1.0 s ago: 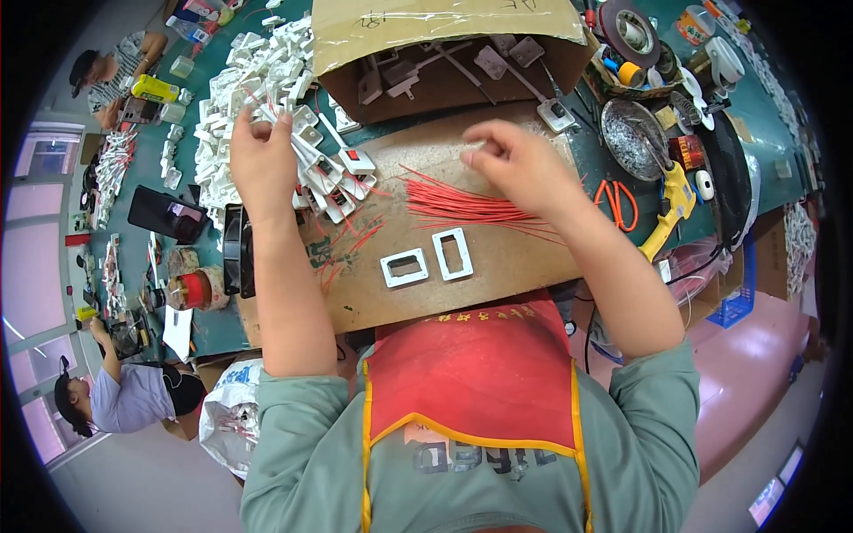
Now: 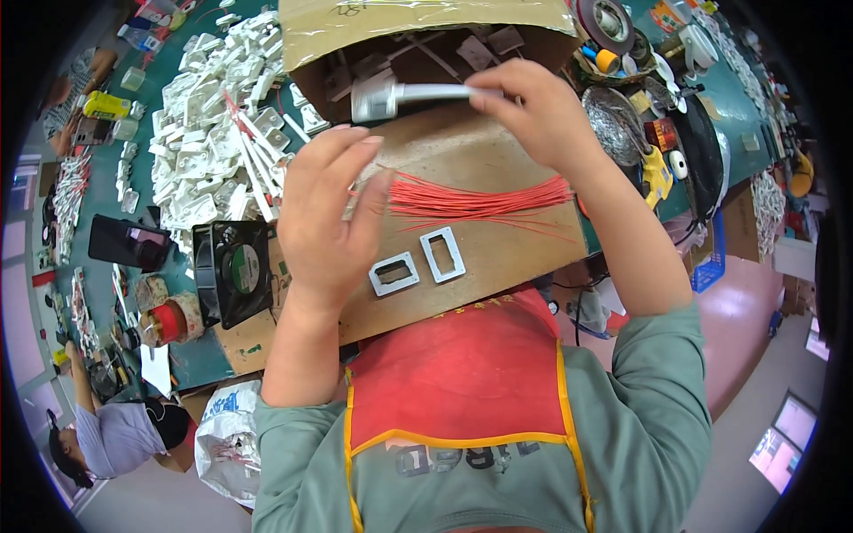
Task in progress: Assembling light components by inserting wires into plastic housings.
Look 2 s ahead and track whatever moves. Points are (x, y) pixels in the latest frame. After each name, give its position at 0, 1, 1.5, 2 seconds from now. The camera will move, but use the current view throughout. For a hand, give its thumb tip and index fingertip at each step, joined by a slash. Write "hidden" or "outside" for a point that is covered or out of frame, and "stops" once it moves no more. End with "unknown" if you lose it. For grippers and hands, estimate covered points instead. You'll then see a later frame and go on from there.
white plastic housing with long stem: (407, 96) (390, 204) stops
left hand: (385, 171)/(374, 141) (380, 154)/(395, 149) (380, 160)/(395, 152) (389, 161)/(401, 151)
right hand: (481, 98)/(473, 84) (542, 191)/(541, 183) (550, 193)/(551, 187) (536, 194)/(537, 188)

